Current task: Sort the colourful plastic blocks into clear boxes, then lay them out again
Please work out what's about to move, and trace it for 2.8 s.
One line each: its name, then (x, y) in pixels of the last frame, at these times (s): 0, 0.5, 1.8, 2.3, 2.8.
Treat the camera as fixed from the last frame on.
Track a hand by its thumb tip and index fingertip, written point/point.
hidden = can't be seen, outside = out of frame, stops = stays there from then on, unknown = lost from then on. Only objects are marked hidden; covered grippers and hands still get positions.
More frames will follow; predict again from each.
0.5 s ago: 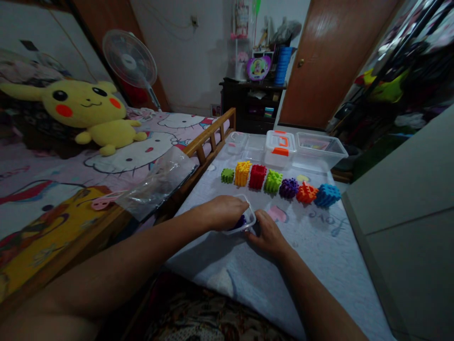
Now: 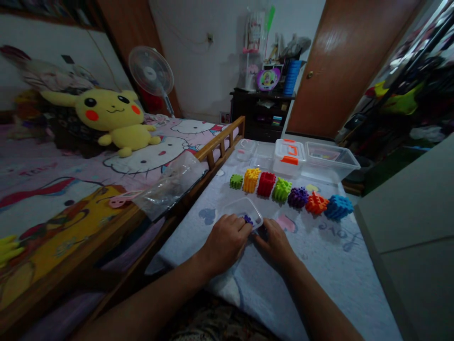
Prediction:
small open clear plastic tub: (241, 216) (225, 198) (199, 199) (198, 199) (203, 198)
small bunch of purple blocks: (247, 220) (232, 203) hidden hidden hidden
left hand: (246, 237)/(248, 235) (230, 218)/(233, 215) (212, 210)/(216, 208) (212, 210)/(217, 206) (231, 203)/(235, 196)

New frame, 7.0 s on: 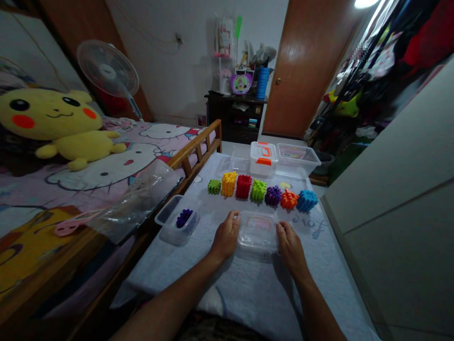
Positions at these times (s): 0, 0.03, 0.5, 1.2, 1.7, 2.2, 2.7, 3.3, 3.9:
clear box with pink latches: (257, 236) (257, 237) (258, 237) (257, 236) (255, 236) (248, 236) stops
clear lid with handle: (258, 229) (258, 230) (258, 231) (258, 229) (257, 229) (285, 229) (288, 230) stops
left hand: (238, 217)/(241, 217) (238, 217)/(242, 217) (238, 217)/(242, 221) (244, 245)/(236, 210) (250, 251)/(240, 213) (239, 251)/(233, 213) (237, 251)/(232, 213) (239, 255)/(232, 213) (227, 253)/(226, 218)
right hand: (278, 225)/(274, 229) (278, 225)/(274, 230) (281, 225)/(274, 229) (263, 243)/(271, 211) (262, 250)/(262, 210) (285, 236)/(289, 211) (289, 243)/(296, 221) (288, 232)/(287, 215) (258, 258)/(267, 216)

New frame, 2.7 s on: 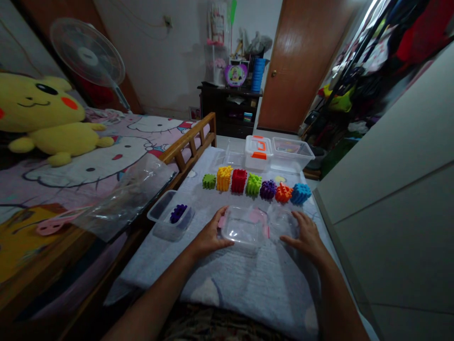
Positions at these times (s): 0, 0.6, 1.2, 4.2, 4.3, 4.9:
left hand: (233, 245)/(227, 208) (234, 248)/(227, 207) (223, 246)/(221, 212) unknown
right hand: (283, 235)/(290, 213) (282, 224)/(281, 208) (253, 250)/(262, 209) (252, 242)/(260, 211) stops

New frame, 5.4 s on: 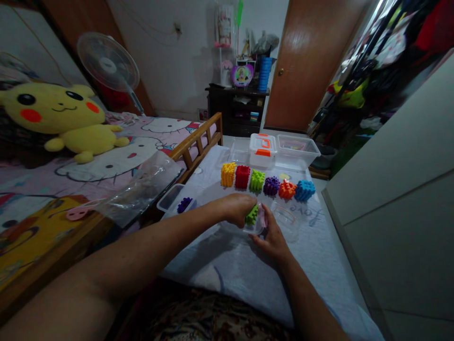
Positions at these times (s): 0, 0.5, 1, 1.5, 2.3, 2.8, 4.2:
clear box with pink latches: (243, 220) (243, 222) (241, 227) (237, 228) (235, 229) (237, 225) (237, 225)
clear lid with handle: (287, 220) (287, 220) (287, 220) (287, 220) (287, 220) (281, 217) (241, 213)
short stack of green blocks: (251, 214) (248, 215) (245, 214) (244, 221) (244, 222) (245, 223) (239, 222)
left hand: (242, 226)/(252, 213) (240, 227)/(247, 213) (239, 225)/(242, 211) (241, 227)/(240, 216) (241, 232)/(241, 218) (241, 233)/(241, 217) (221, 212)/(222, 208)
right hand: (251, 234)/(262, 205) (248, 235)/(263, 205) (242, 241)/(255, 213) (231, 248)/(245, 224) (232, 250)/(242, 228) (278, 217)/(281, 211) (236, 224)/(253, 204)

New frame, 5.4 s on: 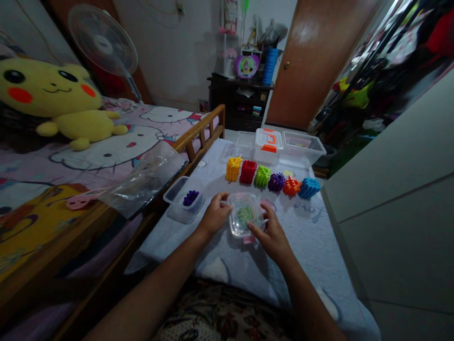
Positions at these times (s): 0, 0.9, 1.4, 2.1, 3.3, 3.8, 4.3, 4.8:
clear box with pink latches: (244, 220) (247, 215) (248, 214) (248, 215) (247, 215) (251, 214) (222, 167) (206, 171)
clear lid with handle: (246, 212) (249, 208) (249, 208) (249, 208) (247, 208) (252, 208) (222, 160) (207, 165)
short stack of green blocks: (245, 215) (249, 209) (249, 209) (249, 210) (249, 210) (248, 212) (218, 167) (207, 168)
left hand: (232, 206)/(231, 196) (234, 197)/(234, 198) (233, 200)/(236, 194) (232, 200)/(236, 196) (239, 206)/(244, 192) (248, 203)/(248, 206) (214, 152)/(213, 155) (202, 156)/(201, 159)
right hand: (251, 223)/(259, 206) (267, 214)/(269, 207) (265, 217)/(268, 206) (268, 215)/(270, 203) (261, 210)/(257, 208) (282, 206)/(282, 204) (280, 212)/(280, 210) (279, 213)/(279, 211)

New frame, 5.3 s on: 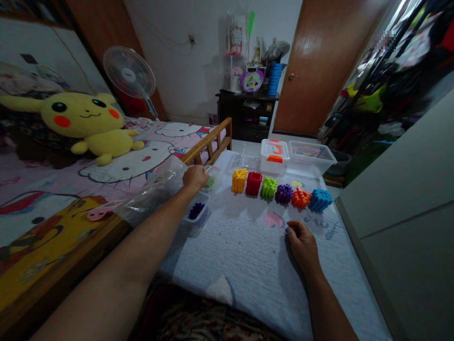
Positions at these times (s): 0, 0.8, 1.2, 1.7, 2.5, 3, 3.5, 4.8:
larger clear plastic container: (250, 155) (250, 155) (250, 155) (250, 155) (249, 157) (246, 156) (244, 154) (262, 237)
left hand: (206, 175)/(205, 176) (205, 172)/(205, 170) (204, 172)/(204, 171) (234, 165)/(236, 164) unknown
right hand: (288, 228)/(287, 226) (287, 228)/(286, 227) (287, 228)/(286, 227) (281, 232)/(279, 230) (260, 162)/(253, 159) (257, 164)/(249, 160) (255, 162)/(248, 159) (296, 236)/(297, 235)

